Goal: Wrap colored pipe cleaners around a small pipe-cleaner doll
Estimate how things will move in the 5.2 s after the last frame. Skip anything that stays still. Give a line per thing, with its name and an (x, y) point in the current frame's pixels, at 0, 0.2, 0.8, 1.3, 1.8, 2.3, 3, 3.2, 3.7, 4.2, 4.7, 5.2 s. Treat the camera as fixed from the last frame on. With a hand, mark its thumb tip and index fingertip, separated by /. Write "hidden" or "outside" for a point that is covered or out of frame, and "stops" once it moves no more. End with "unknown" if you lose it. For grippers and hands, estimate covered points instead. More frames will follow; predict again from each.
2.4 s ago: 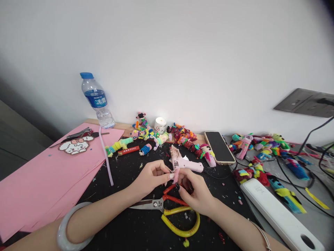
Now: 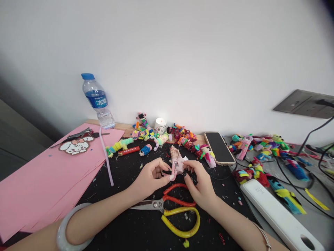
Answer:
small pink, black and green pipe-cleaner doll: (172, 174) (172, 176) (173, 183) (173, 183) (173, 181) (171, 177) (170, 175) (169, 174) (169, 172) (169, 172) (169, 171) (166, 167)
pale pink hot glue gun: (182, 162) (182, 162) (182, 162) (182, 162) (182, 162) (182, 162) (182, 162) (182, 162) (182, 162) (182, 162) (181, 163) (190, 158)
left hand: (174, 176)/(166, 173) (175, 181)/(169, 177) (177, 190)/(174, 184) (176, 191)/(173, 184) (176, 187)/(172, 181) (173, 181)/(170, 176) (171, 178)/(168, 174) (170, 178)/(167, 173) (169, 176)/(165, 172) (169, 176)/(166, 171) (168, 175)/(165, 171) (164, 169)/(163, 166)
right hand: (188, 175)/(183, 165) (184, 179)/(179, 169) (180, 182)/(180, 184) (182, 180)/(181, 184) (183, 180)/(181, 184) (181, 184)/(179, 186) (195, 164)/(194, 148) (198, 160)/(201, 143) (206, 162)/(209, 149) (202, 156)/(204, 148) (191, 171)/(183, 159) (188, 165)/(185, 156)

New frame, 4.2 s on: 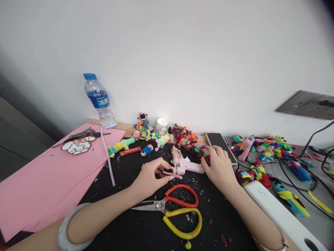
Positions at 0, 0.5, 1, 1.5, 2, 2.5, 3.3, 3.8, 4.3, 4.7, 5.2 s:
small pink, black and green pipe-cleaner doll: (172, 173) (171, 172) (168, 168) (166, 166) stops
pale pink hot glue gun: (185, 165) (184, 164) (194, 159) (191, 166) (189, 167) (190, 167) (190, 165) (190, 165) (191, 166) (189, 169) (188, 170)
left hand: (172, 177)/(168, 172) (171, 176)/(168, 171) (167, 170)/(166, 167) (165, 169)/(166, 164) (166, 170)/(166, 165) (166, 170)/(166, 166) (166, 171)/(167, 167) stops
right hand: (204, 157)/(206, 149) (193, 172)/(185, 160) (190, 166)/(187, 157) (190, 174)/(185, 169) (191, 175)/(185, 172) (189, 175)/(184, 170) (190, 173)/(185, 167) (190, 172)/(186, 167) (191, 174)/(186, 171) (190, 176)/(191, 176) (189, 176)/(193, 177)

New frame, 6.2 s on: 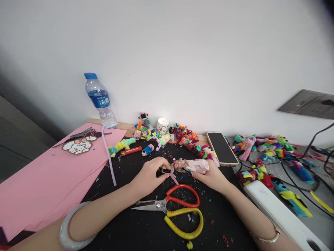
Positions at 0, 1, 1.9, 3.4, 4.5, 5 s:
small pink, black and green pipe-cleaner doll: (169, 172) (171, 171) (174, 178) (178, 181) (184, 186) (184, 188)
left hand: (167, 173)/(168, 170) (170, 175)/(170, 170) (176, 181)/(177, 176) (175, 180)/(178, 181) (179, 187)/(183, 192) (179, 189)/(183, 194)
right hand: (192, 172)/(192, 172) (201, 170)/(193, 155) (186, 183)/(186, 187) (189, 178)/(188, 184) stops

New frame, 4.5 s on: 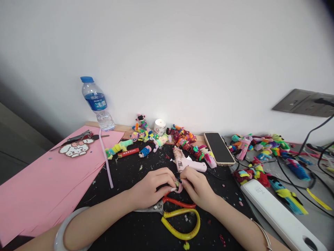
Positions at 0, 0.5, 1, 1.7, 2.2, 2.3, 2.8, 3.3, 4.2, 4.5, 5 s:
left hand: (172, 187)/(177, 191) (173, 189)/(177, 194) (173, 189)/(177, 194) (172, 188)/(177, 192) (172, 188)/(176, 192) (172, 187)/(177, 192) (173, 186)/(177, 185) (174, 185)/(176, 183) (174, 186)/(178, 178) stops

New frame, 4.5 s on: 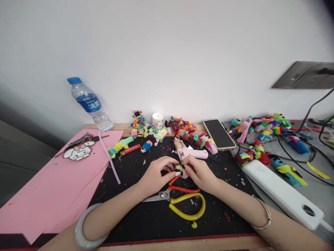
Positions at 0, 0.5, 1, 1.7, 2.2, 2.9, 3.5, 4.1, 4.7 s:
left hand: (178, 173)/(180, 165) (179, 173)/(181, 165) (178, 172)/(179, 166) (177, 171)/(177, 166) (176, 171)/(178, 163) (177, 170)/(180, 162) (177, 168)/(180, 165) (176, 166)/(180, 163) (177, 165)/(179, 161)

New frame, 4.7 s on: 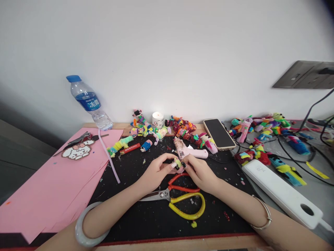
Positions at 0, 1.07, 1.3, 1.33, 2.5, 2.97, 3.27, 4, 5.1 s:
small pink, black and green pipe-cleaner doll: (178, 165) (177, 163) (177, 162) (177, 162) (176, 163) (175, 163) (175, 162) (170, 157) (164, 148)
left hand: (176, 164)/(179, 160) (178, 170)/(179, 159) (178, 170)/(179, 158) (178, 170)/(179, 158) (177, 170)/(179, 159) (176, 170)/(179, 160) (176, 169)/(179, 160) (172, 161)/(172, 150) (166, 151)/(164, 141)
right hand: (186, 165)/(185, 169) (185, 166)/(185, 170) (185, 166)/(185, 169) (185, 166)/(185, 169) (185, 167)/(185, 171) (183, 170)/(183, 175) (183, 170)/(181, 173) (191, 160)/(187, 147) (187, 160)/(190, 160)

